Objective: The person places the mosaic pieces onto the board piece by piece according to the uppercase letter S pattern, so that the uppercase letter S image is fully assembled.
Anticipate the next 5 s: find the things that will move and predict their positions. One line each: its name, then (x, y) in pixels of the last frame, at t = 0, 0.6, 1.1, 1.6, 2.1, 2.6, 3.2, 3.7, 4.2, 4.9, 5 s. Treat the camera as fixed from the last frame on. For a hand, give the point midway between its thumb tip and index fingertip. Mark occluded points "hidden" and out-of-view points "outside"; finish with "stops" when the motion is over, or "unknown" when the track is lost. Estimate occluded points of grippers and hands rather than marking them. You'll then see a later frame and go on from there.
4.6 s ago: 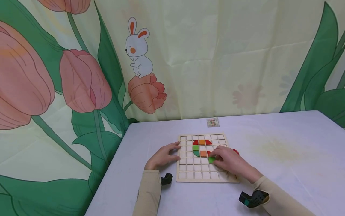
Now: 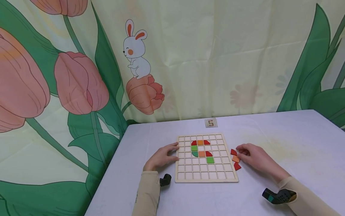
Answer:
red quarter-circle mosaic tile: (233, 152) (233, 150) (233, 150) (236, 149) (236, 148) (236, 146) (216, 160) (212, 166) stops
right hand: (239, 154) (233, 152) (233, 152) (236, 152) (237, 151) (236, 150) (216, 163) (213, 170) (213, 169) stops

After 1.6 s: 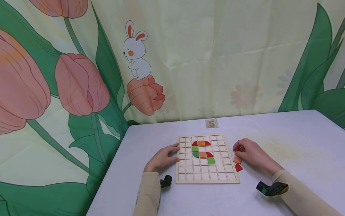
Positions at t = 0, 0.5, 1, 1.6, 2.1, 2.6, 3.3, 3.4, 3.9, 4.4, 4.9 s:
red quarter-circle mosaic tile: (237, 149) (237, 149) (237, 147) (216, 161) (213, 167) stops
right hand: (237, 153) (238, 152) (237, 150) (217, 164) (214, 172) (214, 170) (212, 170) (213, 169) (238, 155) (243, 159) (239, 161)

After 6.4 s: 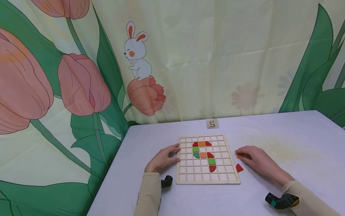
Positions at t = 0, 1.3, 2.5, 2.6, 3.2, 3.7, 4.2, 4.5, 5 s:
orange square mosaic tile: (239, 155) (212, 161) (205, 168) stops
right hand: (240, 156) (211, 162) (205, 170) (206, 170) (206, 170) (209, 167) (239, 161) (245, 164) (240, 167)

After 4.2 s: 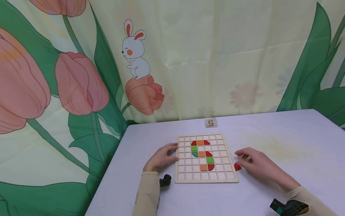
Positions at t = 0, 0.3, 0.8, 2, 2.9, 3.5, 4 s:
right hand: (237, 160) (244, 163) (239, 166) stops

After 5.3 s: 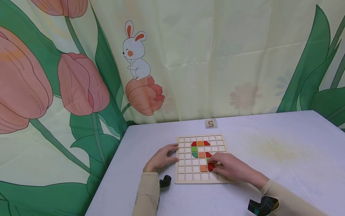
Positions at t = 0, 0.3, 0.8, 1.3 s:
red quarter-circle mosaic tile: (211, 166) (200, 168) (197, 168) hidden
right hand: (212, 168) (200, 171) (197, 170) unknown

